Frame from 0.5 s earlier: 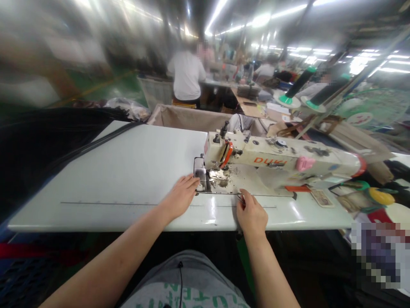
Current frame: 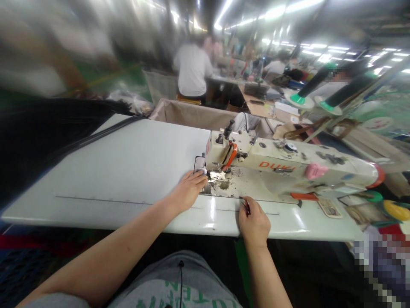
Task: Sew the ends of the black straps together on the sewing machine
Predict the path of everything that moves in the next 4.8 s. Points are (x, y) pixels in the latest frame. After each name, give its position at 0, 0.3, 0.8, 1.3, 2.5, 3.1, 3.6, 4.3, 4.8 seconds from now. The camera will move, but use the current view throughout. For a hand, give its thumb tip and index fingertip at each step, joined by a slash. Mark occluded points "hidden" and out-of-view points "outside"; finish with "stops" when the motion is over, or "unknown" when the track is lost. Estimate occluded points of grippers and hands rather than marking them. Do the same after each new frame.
black strap: (209, 174) (207, 173) (207, 172) (196, 139) (184, 153) (181, 167) (174, 185) (191, 222) (195, 216)
small thread snips: (246, 206) (247, 206) (247, 206) (247, 207) (247, 208) (246, 207) (290, 249) outside (278, 286)
left hand: (198, 187)/(208, 181) (195, 187)/(208, 179) (196, 180)/(207, 178) (208, 167)/(211, 162) (202, 183)/(203, 182) (204, 201)/(208, 189) (208, 200)/(207, 194) stops
right hand: (246, 206)/(244, 198) (247, 205)/(244, 198) (247, 206)/(244, 198) (248, 207)/(244, 199) (247, 208)/(244, 201) (247, 209)/(244, 201) (301, 249)/(283, 239) outside (288, 276)/(287, 276)

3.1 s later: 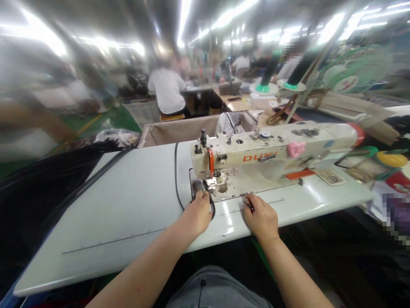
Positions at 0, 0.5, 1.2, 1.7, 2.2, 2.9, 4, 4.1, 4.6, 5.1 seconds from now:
black strap: (177, 184) (174, 204) (202, 235) (204, 228) (205, 225) (207, 230) (220, 219) (219, 216) (204, 184) (197, 168)
black strap: hidden hidden outside (376, 278) (348, 270) (352, 273) (291, 239) (270, 234) (250, 226) (246, 226)
small thread snips: (249, 203) (303, 231) outside (309, 273) (312, 272) (341, 277) (269, 242) (268, 238) (259, 235) (256, 231)
left hand: (208, 210)/(209, 197) (212, 207)/(210, 202) (214, 206)/(210, 204) (212, 208)/(210, 204) (214, 210)/(210, 206) (210, 208)/(208, 204) (208, 207)/(214, 203) stops
right hand: (250, 204)/(246, 197) (312, 227)/(294, 222) outside (316, 258)/(316, 259) (318, 258)/(312, 263) (334, 260)/(322, 261) (269, 240)/(267, 234) (263, 240)/(263, 235) (249, 235)/(248, 226) (244, 229)/(243, 219)

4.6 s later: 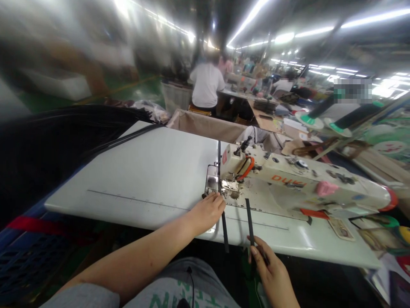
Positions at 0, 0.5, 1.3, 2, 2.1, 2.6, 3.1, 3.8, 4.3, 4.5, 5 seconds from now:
black strap: (220, 184) (219, 167) (220, 152) (222, 149) (221, 149) (220, 152) (219, 154) (218, 153) (206, 146) (199, 150) (185, 155)
black strap: (252, 240) (247, 238) (241, 234) (237, 232) (236, 231) (221, 218) (220, 213) (220, 209) (223, 204) (221, 197) (221, 197)
small thread snips: (259, 251) (256, 246) (249, 244) (245, 241) (244, 241) (227, 225) (226, 218) (227, 214) (231, 218) (214, 209) (199, 194)
left hand: (217, 206)/(223, 203) (217, 206)/(223, 203) (215, 198)/(220, 195) (215, 192)/(219, 191) (214, 189)/(219, 189) unknown
right hand: (251, 247)/(248, 239) (247, 239)/(244, 231) (242, 236)/(238, 229) (238, 234)/(234, 227) (237, 233)/(233, 226) (223, 223)/(220, 209) (223, 216)/(220, 205) (224, 212)/(222, 202) (226, 214)/(223, 211) (214, 205)/(207, 208) (199, 189)/(193, 198)

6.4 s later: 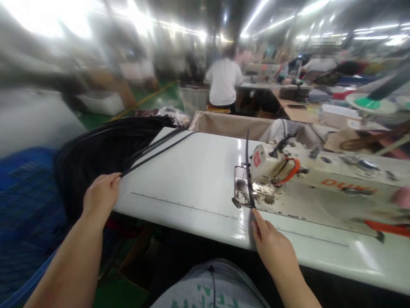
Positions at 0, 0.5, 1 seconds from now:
black strap: (157, 153) (148, 154) (141, 155)

